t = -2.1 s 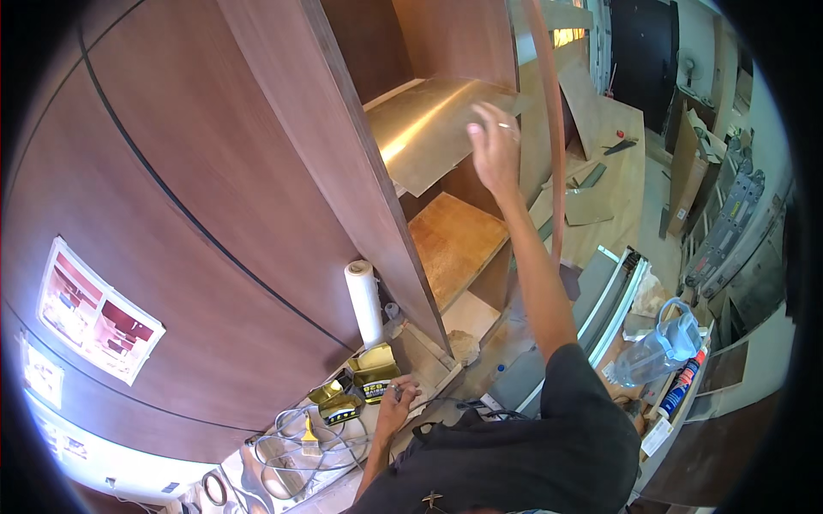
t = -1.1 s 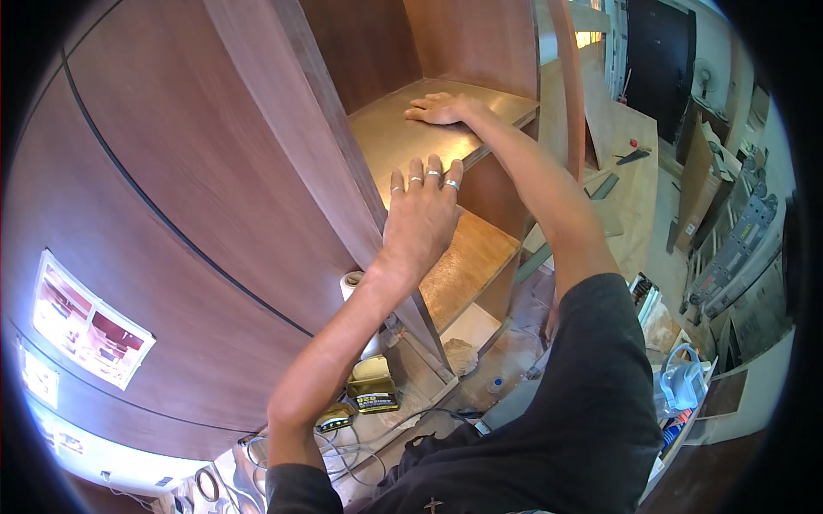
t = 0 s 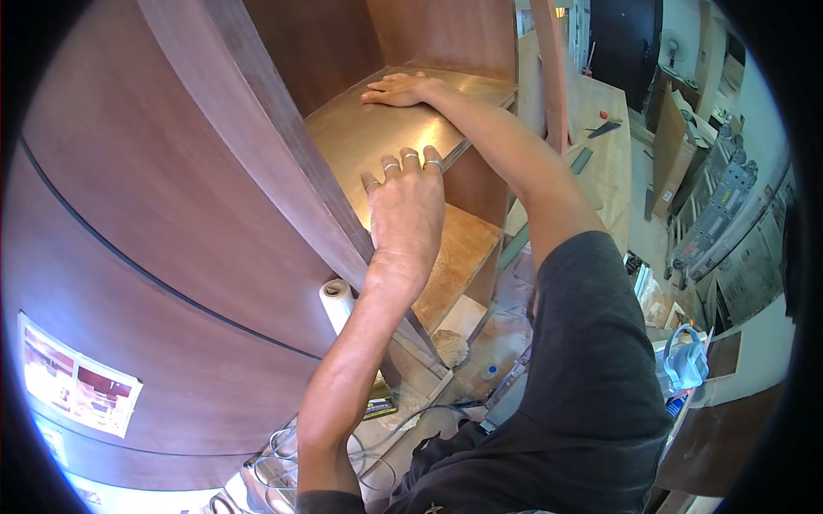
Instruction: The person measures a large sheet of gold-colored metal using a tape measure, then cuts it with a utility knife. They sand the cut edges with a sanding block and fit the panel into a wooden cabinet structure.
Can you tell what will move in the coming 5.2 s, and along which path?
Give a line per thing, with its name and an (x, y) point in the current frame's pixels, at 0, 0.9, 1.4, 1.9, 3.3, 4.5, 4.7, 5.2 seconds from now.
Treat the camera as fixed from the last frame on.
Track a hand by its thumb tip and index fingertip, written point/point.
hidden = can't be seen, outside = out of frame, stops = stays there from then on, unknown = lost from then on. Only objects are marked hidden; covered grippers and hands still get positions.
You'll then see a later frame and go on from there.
gold-colored metal sheet: (396, 128) (380, 135) (373, 142) (370, 145) (379, 116) (372, 133) stops
left hand: (419, 184)/(421, 157) (421, 185)/(419, 156) (417, 178)/(420, 150) (413, 179)/(414, 151) (456, 156)/(432, 138) (462, 143)/(441, 130) stops

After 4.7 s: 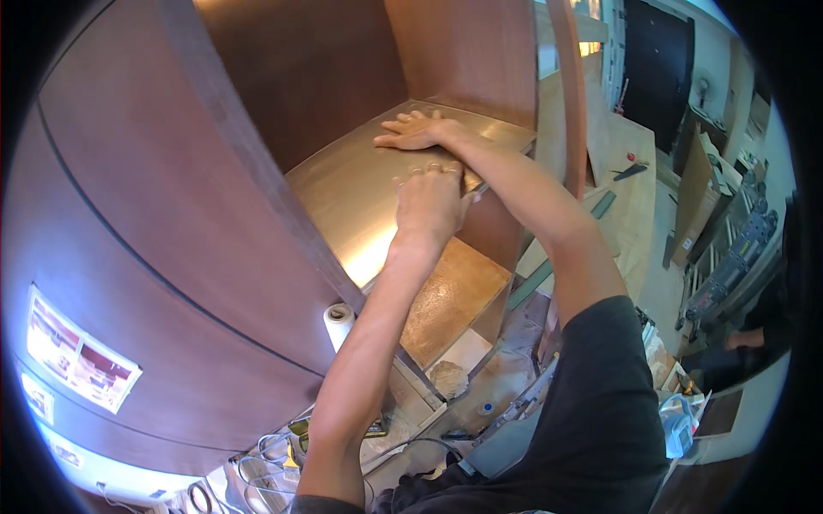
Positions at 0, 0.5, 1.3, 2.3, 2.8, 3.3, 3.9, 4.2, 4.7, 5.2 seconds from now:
gold-colored metal sheet: (392, 170) (384, 179) (400, 163) (381, 188) (390, 299) stops
left hand: (473, 196)/(452, 177) (472, 195)/(454, 173) (475, 188)/(452, 177) (492, 187)/(488, 153) (401, 485)/(409, 479) (346, 484)/(348, 484) (414, 511)/(415, 504) (391, 505)/(393, 499) (454, 499)/(456, 498) (385, 470)/(384, 468)

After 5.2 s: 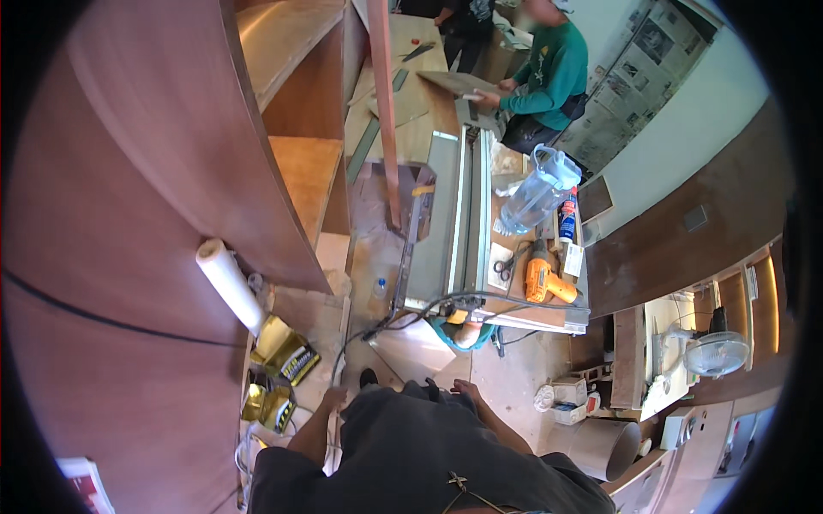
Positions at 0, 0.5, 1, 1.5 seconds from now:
left hand: (343, 393)/(340, 392) (345, 354)/(346, 357) (367, 360)/(366, 363) (364, 369)/(360, 369)
right hand: (448, 378)/(447, 375) (428, 361)/(427, 359) (454, 370)/(452, 366) (670, 379)/(683, 357)

